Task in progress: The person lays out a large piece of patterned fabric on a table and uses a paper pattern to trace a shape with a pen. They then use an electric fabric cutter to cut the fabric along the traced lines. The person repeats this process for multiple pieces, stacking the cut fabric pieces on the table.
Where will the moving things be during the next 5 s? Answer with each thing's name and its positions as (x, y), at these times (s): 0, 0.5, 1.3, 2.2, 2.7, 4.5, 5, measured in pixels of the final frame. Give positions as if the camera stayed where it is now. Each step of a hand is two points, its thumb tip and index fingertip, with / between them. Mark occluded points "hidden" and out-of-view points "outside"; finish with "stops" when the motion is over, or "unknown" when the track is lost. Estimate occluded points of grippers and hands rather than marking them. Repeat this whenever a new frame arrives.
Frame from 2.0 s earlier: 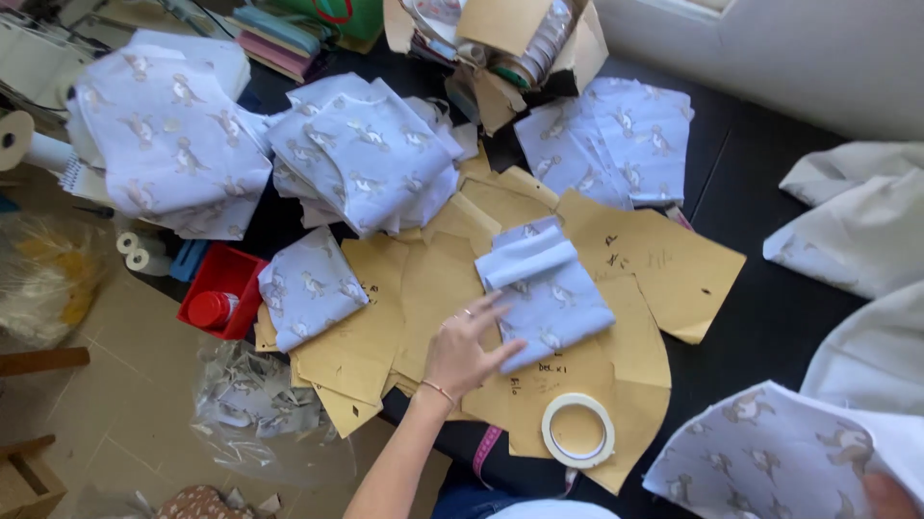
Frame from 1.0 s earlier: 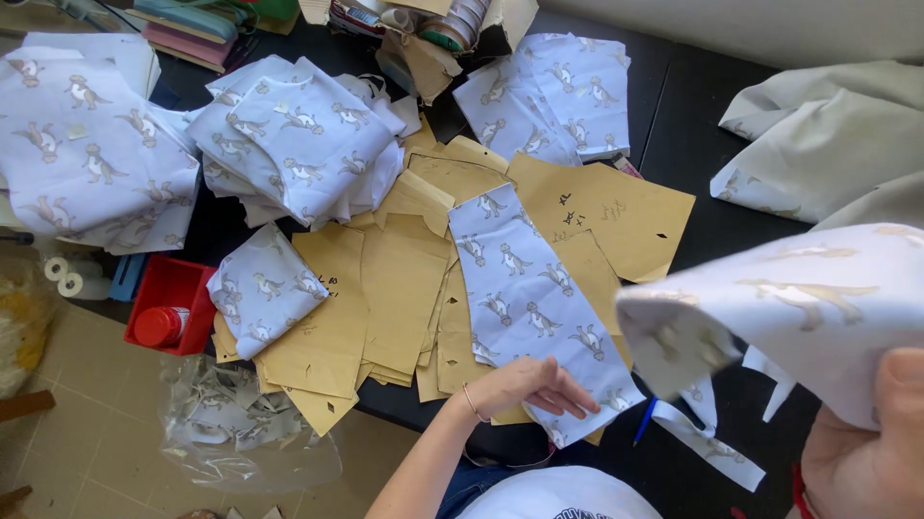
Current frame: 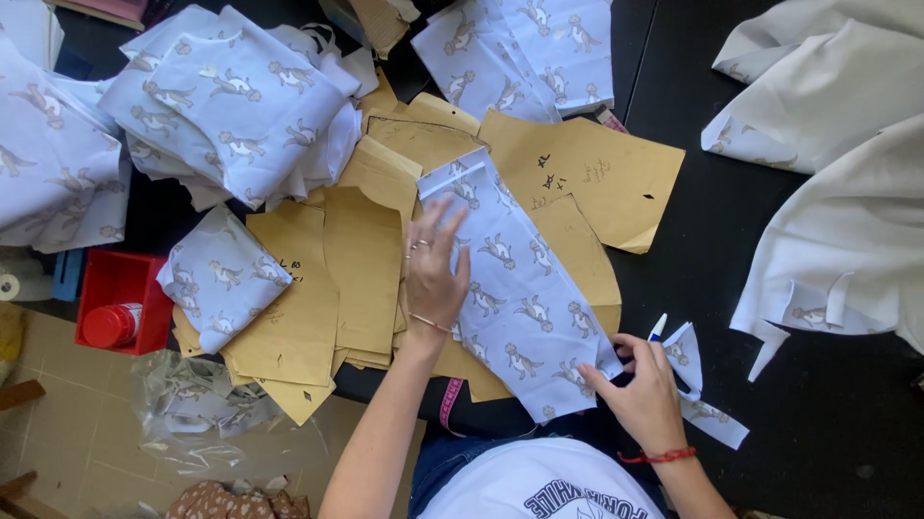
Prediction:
cut dinosaur-print fabric piece: hidden hidden (481, 231) (260, 115) stops
cut dinosaur-print fabric piece: (513, 285) (509, 286) (485, 236) (260, 115) stops
fabric scraps: (696, 392) (696, 392) (696, 392) (683, 375) (722, 411) (255, 458) hidden
green electric fabric cutter: hidden hidden hidden outside outside outside (797, 455)
left hand: (470, 248)/(469, 216) (474, 364)/(518, 330) (479, 293)/(463, 261) (384, 206)/(402, 168) (687, 389)/(706, 371) (300, 432)/(268, 439) (654, 419)/(673, 415)
right hand: (580, 372)/(612, 346) (570, 359)/(601, 329) (540, 265)/(562, 240) (691, 393)/(689, 392) (748, 433)/(755, 428) unknown

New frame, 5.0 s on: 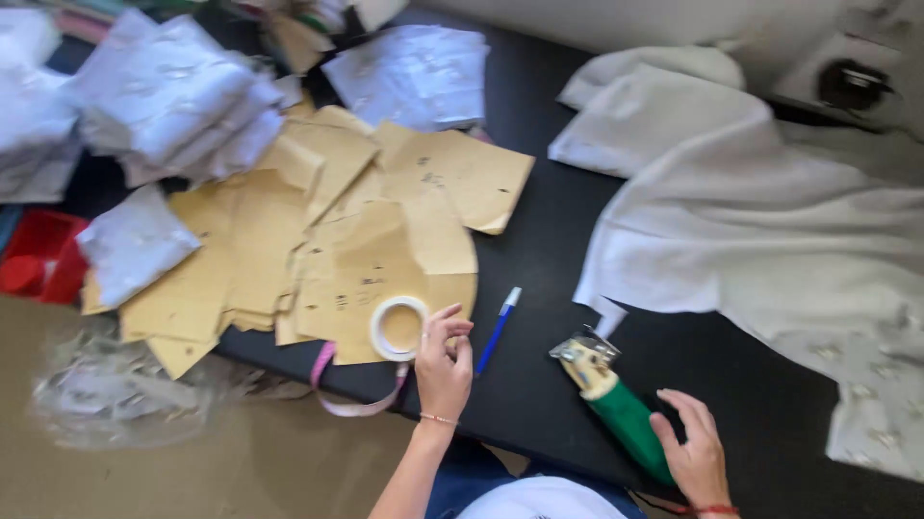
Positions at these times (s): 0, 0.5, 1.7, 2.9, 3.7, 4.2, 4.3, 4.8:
green electric fabric cutter: (618, 407) (616, 410) (616, 410) (616, 410) (616, 410) (596, 377) (623, 390) (623, 396)
large dinosaur-print fabric sheet: (751, 231) (817, 252) (759, 296) (693, 284) (697, 285) (696, 258) (659, 230) (659, 230)
left hand: (458, 338)/(469, 330) (670, 259)/(641, 253) (696, 356)/(693, 350) (663, 198)/(656, 194) (748, 328)/(731, 276) (738, 425)/(694, 416) (684, 395)/(667, 388) (356, 312)/(355, 297)
right hand: (661, 417)/(665, 394) outside/(911, 469) outside (836, 393)/(860, 373) (853, 354)/(886, 332) (696, 330)/(686, 324) (638, 316)/(635, 318) (495, 311)/(506, 333)

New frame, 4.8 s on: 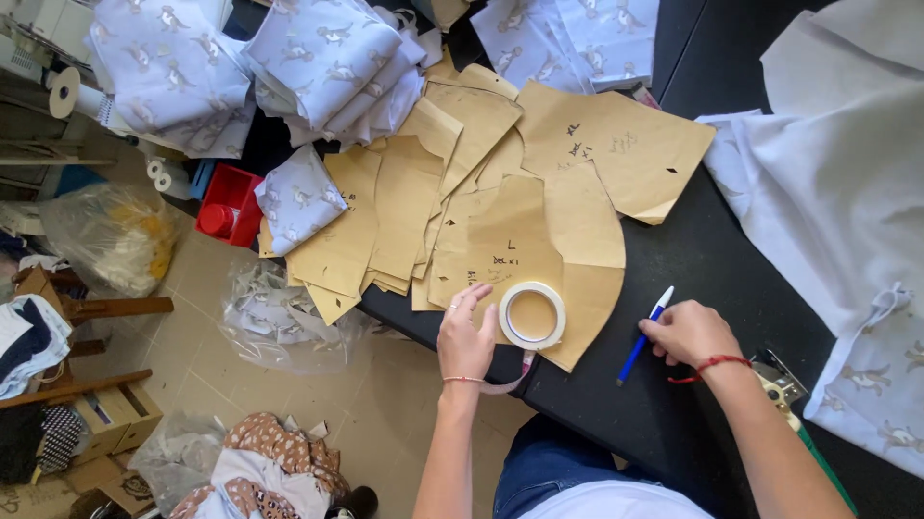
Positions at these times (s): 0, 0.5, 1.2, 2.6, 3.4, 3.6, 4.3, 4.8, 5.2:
large dinosaur-print fabric sheet: (845, 231) (845, 231) (845, 231) (845, 231) (845, 231) (845, 231) outside outside outside
blue pen with white cap: (644, 336) (697, 319) (671, 316) (797, 348) outside outside outside outside outside
long tan paper pattern: (433, 133) (433, 133) (400, 166) (702, 256) outside outside outside stops
left hand: (493, 308)/(493, 291) (469, 222)/(446, 198) (401, 217)/(379, 190) (605, 267)/(612, 270) outside outside/(910, 364) (880, 319)/(899, 290) (920, 306)/(914, 300) outside/(904, 263)
right hand: (647, 328)/(657, 355) (664, 325)/(677, 316) (638, 319)/(646, 306) (768, 376)/(790, 342) outside outside outside outside outside

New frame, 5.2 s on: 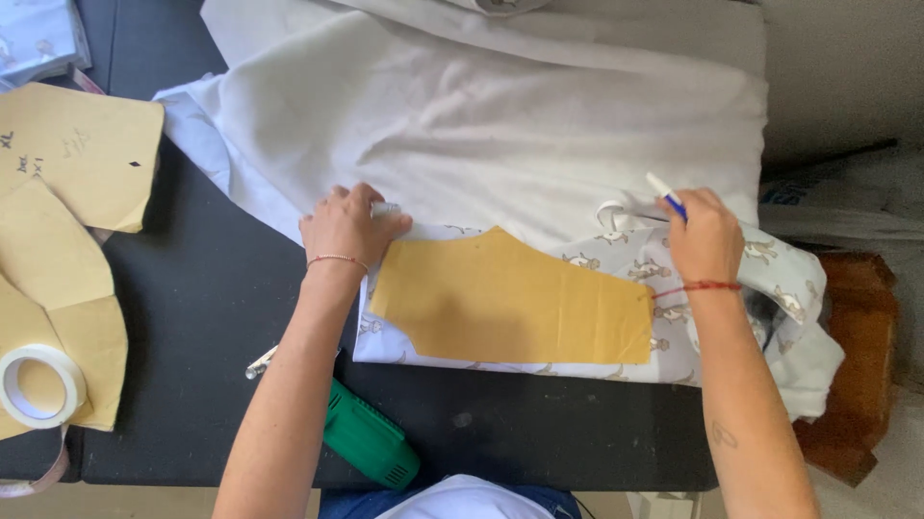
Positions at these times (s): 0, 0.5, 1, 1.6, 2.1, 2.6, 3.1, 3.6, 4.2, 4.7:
blue pen with white cap: (670, 199) (664, 149) (664, 116) (716, 223) (695, 252) (675, 279) (664, 309) (657, 301) (665, 305) (681, 305)
long tan paper pattern: (508, 303) (508, 303) (508, 303) (508, 303) (508, 303) (513, 283) (515, 295) stops
left hand: (400, 212)/(376, 201) (379, 137)/(371, 137) (367, 135)/(362, 117) (387, 234)/(378, 230) (376, 217)/(367, 216) (383, 210)/(373, 209) (475, 316)/(476, 299) (507, 352)/(497, 290) (569, 331)/(584, 292) (572, 333)/(580, 283)
right hand: (667, 208)/(667, 204) (686, 165)/(698, 163) (674, 135)/(676, 124) (744, 238)/(731, 220) (852, 110)/(854, 131) (651, 283)/(668, 287) (635, 324)/(653, 330) (630, 317)/(651, 325) (631, 313)/(659, 302) (642, 309)/(658, 305)

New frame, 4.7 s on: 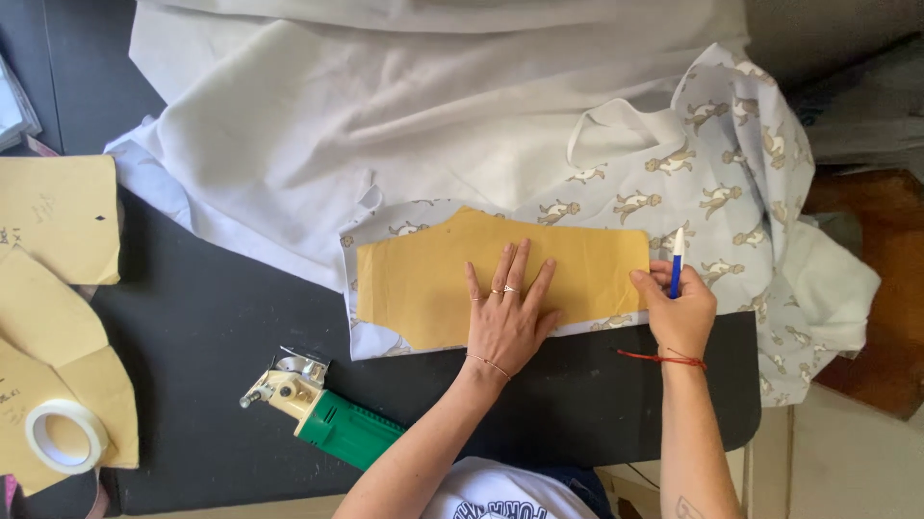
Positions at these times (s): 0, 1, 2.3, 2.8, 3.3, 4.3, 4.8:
blue pen with white cap: (676, 265) (740, 309) (675, 338) (662, 337) (653, 335) (653, 353) (655, 345)
left hand: (558, 314)/(554, 261) (621, 301)/(638, 253) (621, 286)/(645, 250) (619, 292)/(644, 251) (623, 304)/(645, 251) (619, 298)/(645, 252) (618, 297)/(645, 251)
right hand: (635, 275)/(652, 268) (758, 285)/(709, 279) (659, 313)/(653, 318) (642, 320)/(643, 319) (623, 325)/(633, 311) (635, 330)/(637, 340) (636, 322)/(640, 332)

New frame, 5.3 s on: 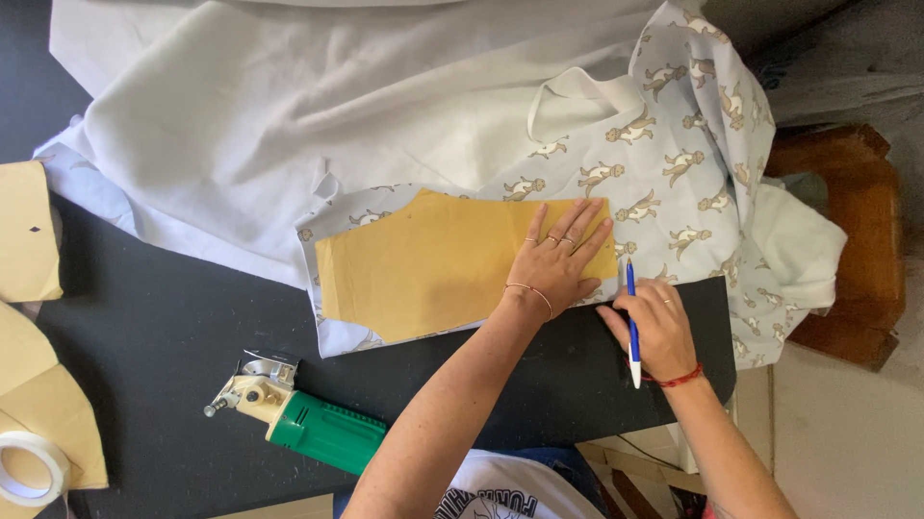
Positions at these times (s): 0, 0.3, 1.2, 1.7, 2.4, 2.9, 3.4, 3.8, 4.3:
large dinosaur-print fabric sheet: (437, 151) (417, 129) stops
blue pen with white cap: (632, 320) (629, 309) (480, 203) (659, 211) (361, 230) (453, 171) (312, 280) (327, 220) (344, 321)
left hand: (597, 284)/(611, 220) (589, 275)/(599, 218) (480, 291)/(443, 208) (475, 290)/(441, 223) (422, 302)/(349, 247) (430, 310)/(348, 253) (422, 316)/(386, 287) (376, 312)/(352, 280) (322, 298)/(339, 295)
right hand: (603, 304)/(615, 303) (606, 285)/(606, 286) (447, 200)/(450, 191) (610, 207)/(616, 202) (335, 241)/(330, 232) (418, 188)/(418, 183) (297, 304)/(294, 297) (307, 246)/(306, 236) (316, 332)/(308, 326)

